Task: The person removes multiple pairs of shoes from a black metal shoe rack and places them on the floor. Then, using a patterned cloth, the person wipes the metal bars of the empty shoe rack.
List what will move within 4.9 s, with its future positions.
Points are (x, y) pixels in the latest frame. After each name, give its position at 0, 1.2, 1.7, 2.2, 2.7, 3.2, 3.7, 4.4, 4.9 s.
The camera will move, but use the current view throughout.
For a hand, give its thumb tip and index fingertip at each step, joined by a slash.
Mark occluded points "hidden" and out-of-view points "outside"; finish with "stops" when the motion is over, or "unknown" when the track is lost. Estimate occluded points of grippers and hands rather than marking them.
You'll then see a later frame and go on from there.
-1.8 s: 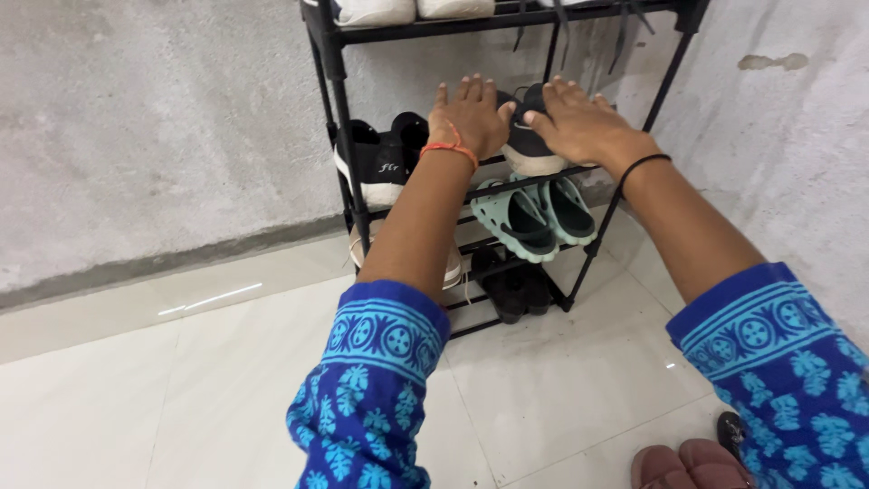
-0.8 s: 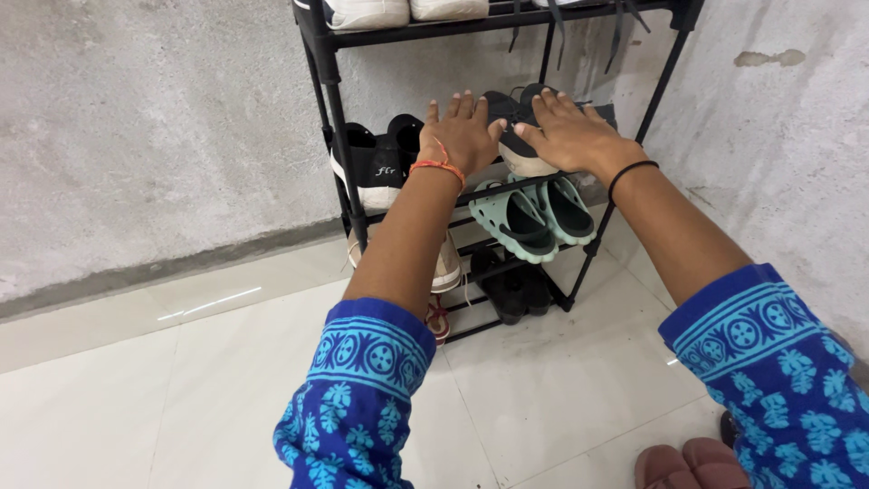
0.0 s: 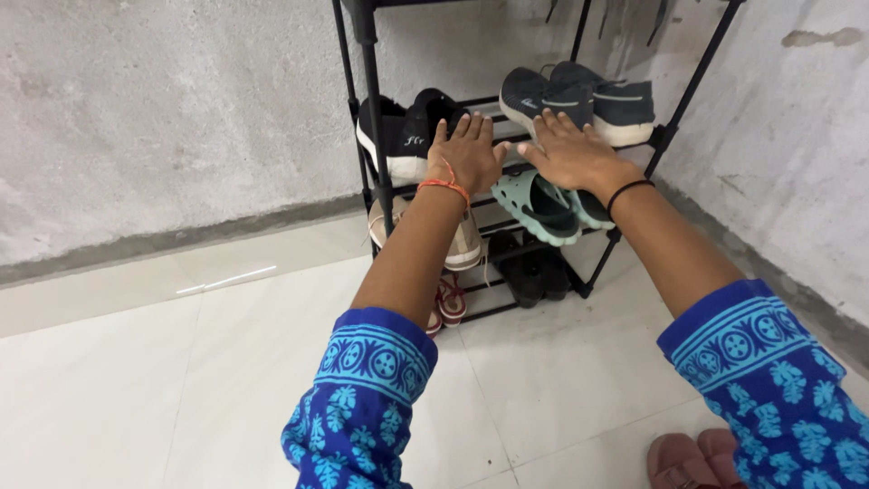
red strappy sandal (left): (432, 321) (432, 321) (432, 321) (432, 321) (407, 295) (410, 295) (422, 298) (445, 337) (451, 342)
red strappy sandal (right): (451, 299) (451, 299) (451, 299) (451, 299) (450, 296) (454, 298) (466, 302) (488, 331) (494, 341)
left hand: (504, 143)/(486, 116) (456, 294)/(455, 253) (451, 346)/(452, 310) (441, 310)/(432, 285) (452, 302)/(435, 283) (450, 297)/(435, 288) (467, 311)/(452, 297) (488, 359)/(480, 350) (476, 359)/(475, 355)
right hand: (524, 146)/(539, 116) (482, 288)/(484, 253) (485, 340)/(480, 309) (458, 305)/(457, 279) (446, 296)/(447, 287) (456, 296)/(445, 279) (474, 307)/(459, 287) (503, 353)/(500, 339) (506, 368)/(509, 352)

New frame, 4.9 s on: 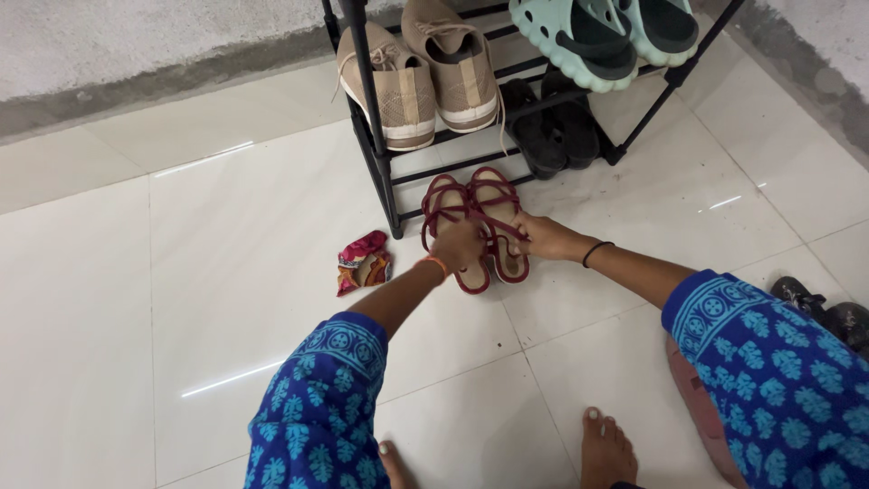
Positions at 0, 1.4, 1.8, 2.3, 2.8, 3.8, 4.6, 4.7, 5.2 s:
red strappy sandal (left): (452, 228) (514, 267) (573, 280) (628, 295) (636, 305) (628, 304) stops
red strappy sandal (right): (500, 223) (554, 256) (612, 276) (655, 283) (655, 295) stops
black flip-flop (right): (570, 121) (570, 121) (570, 121) (570, 121) (570, 121) (570, 121) (570, 121) (584, 138) (584, 133)
left hand: (477, 242)/(476, 237) (492, 285)/(497, 258) (546, 290)/(557, 261) (600, 305)/(608, 278) (614, 304)/(621, 282) (547, 218)/(536, 190) (543, 174)/(524, 146) (535, 172)/(523, 153) (519, 164)/(507, 144)
right hand: (511, 252)/(516, 233) (566, 267)/(566, 256) (626, 288)/(627, 276) (677, 303)/(675, 287) (675, 321)/(667, 303) (573, 194)/(578, 177) (553, 172)/(573, 147) (554, 172)/(573, 148) (558, 164)/(573, 140)

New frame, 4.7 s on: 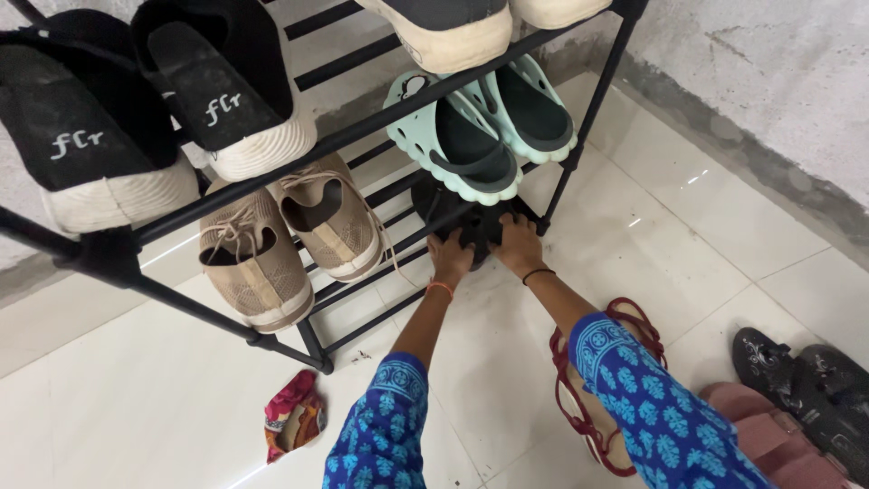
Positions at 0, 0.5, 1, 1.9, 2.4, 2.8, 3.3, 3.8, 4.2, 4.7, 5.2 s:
black flip-flop (left): (451, 221) (455, 225) (459, 226) (533, 297) (668, 285) (668, 298) (711, 337) stops
black flip-flop (right): (505, 219) (501, 218) (507, 219) (603, 285) (747, 292) (733, 295) (744, 314) stops
beige lace-up shoe (left): (254, 261) (254, 261) (254, 261) (254, 261) (254, 261) (254, 261) (254, 261) (254, 261) (238, 233) (253, 240) (301, 247)
beige lace-up shoe (right): (326, 219) (326, 219) (326, 219) (326, 219) (326, 219) (326, 219) (326, 219) (326, 219) (323, 207) (326, 223) (373, 232)
left hand: (474, 246)/(459, 227) (458, 238)/(442, 219) (449, 238)/(438, 213) (517, 286)/(516, 276) (636, 289)/(634, 281) (650, 297)/(627, 287) (550, 266)/(525, 232) (321, 244)/(287, 197) (313, 238)/(292, 212) (324, 242)/(313, 219) (362, 267)/(350, 235)
right hand: (490, 248)/(503, 219) (490, 242)/(500, 214) (496, 245)/(503, 220) (609, 311)/(602, 282) (731, 322)/(738, 297) (737, 316)/(736, 293) (599, 283)/(596, 265) (393, 237)/(383, 206) (344, 230)/(333, 196) (364, 234)/(351, 217) (408, 246)/(396, 227)

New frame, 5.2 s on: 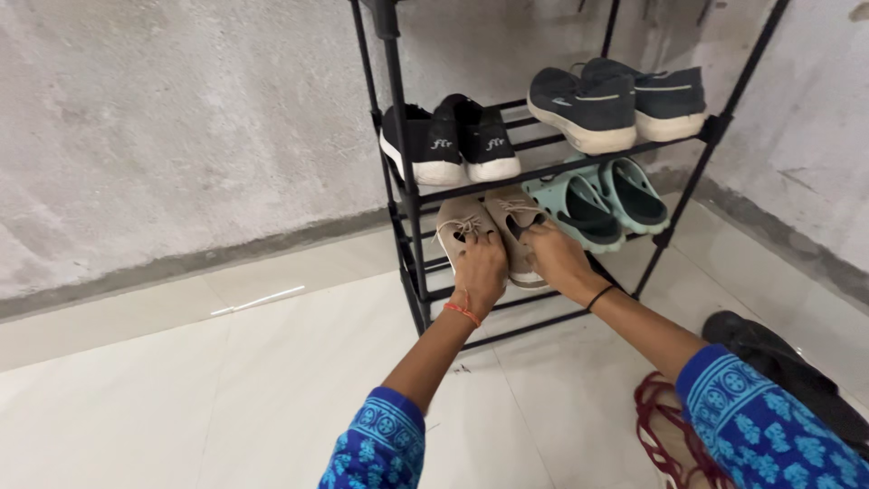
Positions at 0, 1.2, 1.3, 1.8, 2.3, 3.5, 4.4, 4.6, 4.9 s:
beige lace-up shoe (left): (468, 238) (638, 329) (662, 336) (804, 393) (813, 398) (820, 385) stops
beige lace-up shoe (right): (520, 234) (708, 330) (734, 342) outside outside outside stops
left hand: (492, 270)/(491, 245) (657, 360)/(664, 343) (681, 376)/(693, 361) (815, 435)/(830, 425) (795, 455)/(807, 449) (561, 248)/(567, 230) (573, 197)/(550, 201) (568, 199)/(548, 210) (557, 204)/(549, 213)
right hand: (531, 258)/(525, 244) (721, 377)/(727, 362) (746, 386)/(749, 371) outside outside (656, 283)/(662, 275) (605, 188)/(609, 189) (606, 190)/(609, 190) (605, 195)/(607, 194)

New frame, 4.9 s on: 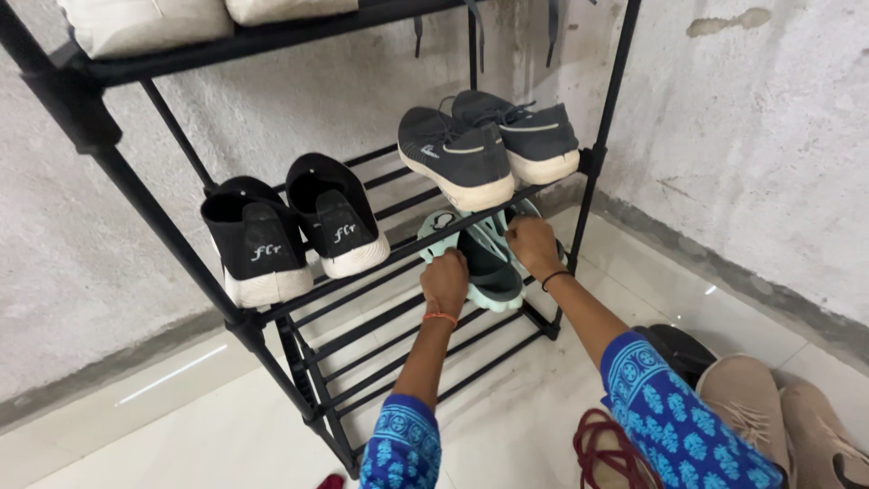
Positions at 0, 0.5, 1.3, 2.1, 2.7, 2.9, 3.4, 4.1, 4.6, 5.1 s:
mint green clog (left): (471, 261) (464, 302) (583, 399) (582, 415) (588, 411) stops
mint green clog (right): (530, 238) (506, 256) (649, 373) (643, 397) (666, 420) stops
black slip-on shoe (left): (255, 242) (255, 242) (255, 242) (255, 242) (255, 242) (255, 242) (253, 207) (251, 214) (286, 211) (341, 235)
black slip-on shoe (right): (335, 215) (335, 215) (335, 215) (335, 215) (335, 215) (335, 215) (341, 191) (337, 197) (363, 175) (447, 198)
left hand: (461, 253)/(455, 262) (456, 284)/(447, 296) (565, 377)/(562, 379) (566, 395)/(553, 396) (465, 299)/(450, 290) (372, 264)/(363, 252) (303, 179)/(293, 166) (301, 187)/(301, 181) (310, 199)/(320, 190) (370, 232)/(387, 213)
right hand: (508, 234)/(510, 232) (507, 269)/(514, 267) (651, 373)/(657, 369) (626, 404)/(632, 407) (500, 290)/(498, 283) (404, 250)/(402, 239) (343, 209)/(328, 179) (363, 194)/(339, 174) (403, 187)/(387, 166) (500, 221)/(486, 192)

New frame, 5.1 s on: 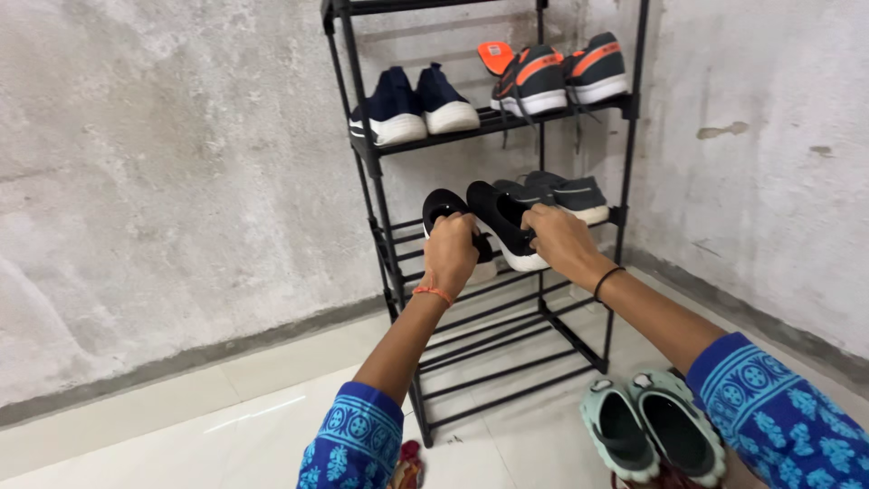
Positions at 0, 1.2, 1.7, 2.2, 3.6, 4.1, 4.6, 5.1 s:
black slip-on shoe (left): (455, 231) (776, 351) outside outside outside hidden hidden hidden
black slip-on shoe (right): (505, 225) (845, 372) outside outside outside hidden hidden hidden
dark grey sneaker (left): (527, 198) (527, 198) (527, 198) (527, 198) (527, 198) (527, 198) (527, 198) (522, 216)
left hand: (464, 244)/(474, 235) (783, 381)/(797, 371) outside outside (702, 390)/(715, 354) (563, 274)/(565, 240) (545, 229)/(538, 195) (538, 220)/(541, 204)
right hand: (536, 246)/(528, 229) outside outside outside (746, 390)/(746, 354) (619, 277)/(617, 251) (582, 221)/(574, 192) (592, 207)/(581, 200)

